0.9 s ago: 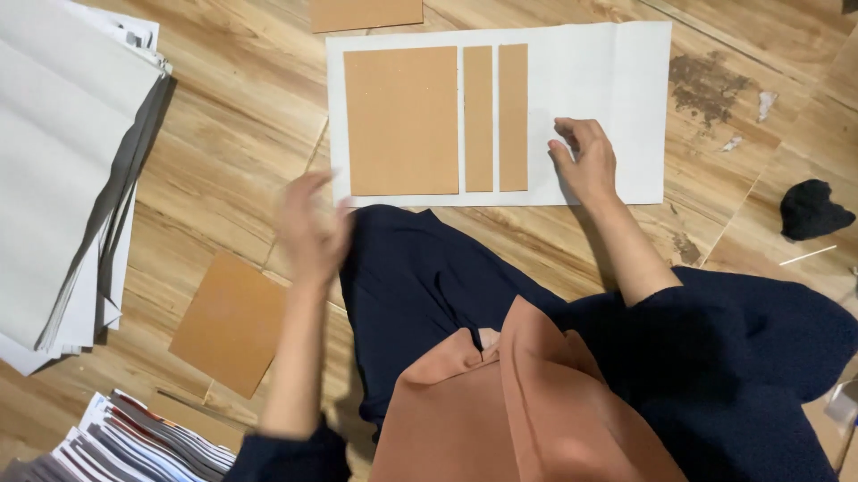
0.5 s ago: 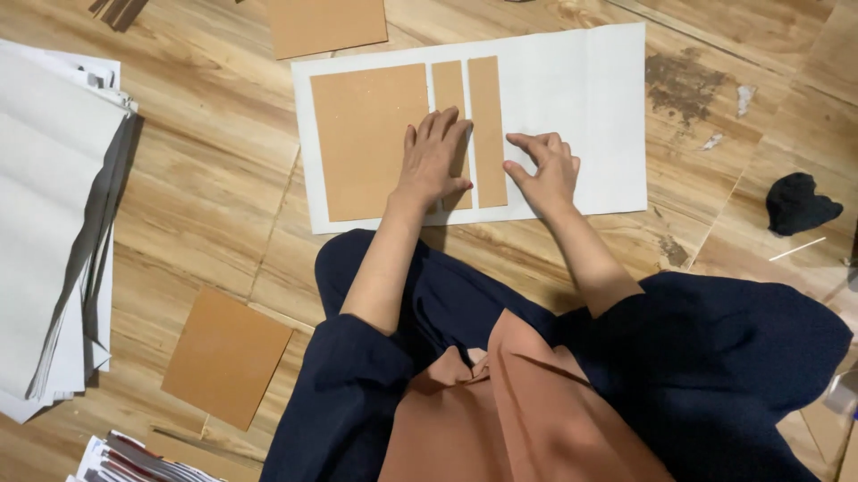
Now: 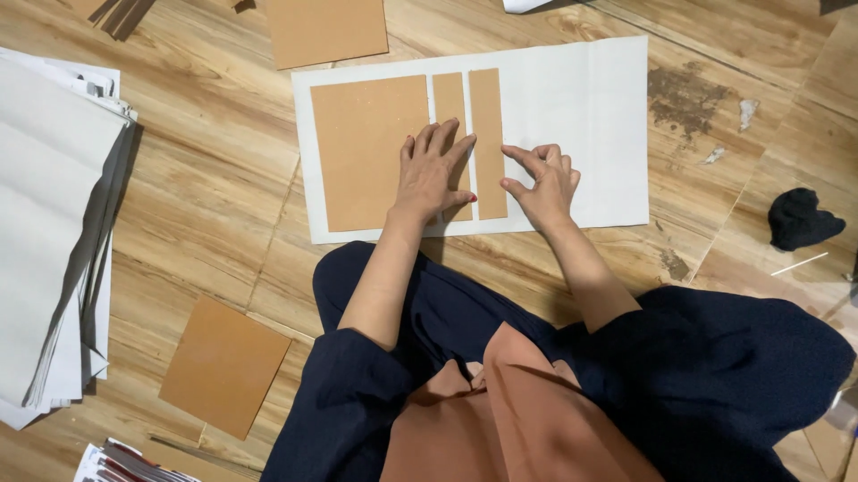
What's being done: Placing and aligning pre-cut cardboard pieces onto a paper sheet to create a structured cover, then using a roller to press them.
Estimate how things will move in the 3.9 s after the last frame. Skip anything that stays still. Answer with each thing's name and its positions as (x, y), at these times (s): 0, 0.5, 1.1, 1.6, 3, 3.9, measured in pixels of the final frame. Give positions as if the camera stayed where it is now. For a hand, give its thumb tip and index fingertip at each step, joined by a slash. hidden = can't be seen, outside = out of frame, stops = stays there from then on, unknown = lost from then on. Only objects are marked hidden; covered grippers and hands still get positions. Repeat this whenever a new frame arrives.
left hand: (474, 200)/(473, 138) (476, 198)/(475, 139) (475, 201)/(473, 139) (477, 205)/(471, 140) (441, 219)/(436, 147) (444, 221)/(433, 151)
right hand: (503, 182)/(504, 151) (504, 182)/(503, 151) (504, 185)/(504, 150) (503, 186)/(503, 150) (473, 190)/(488, 144) (497, 188)/(507, 145)

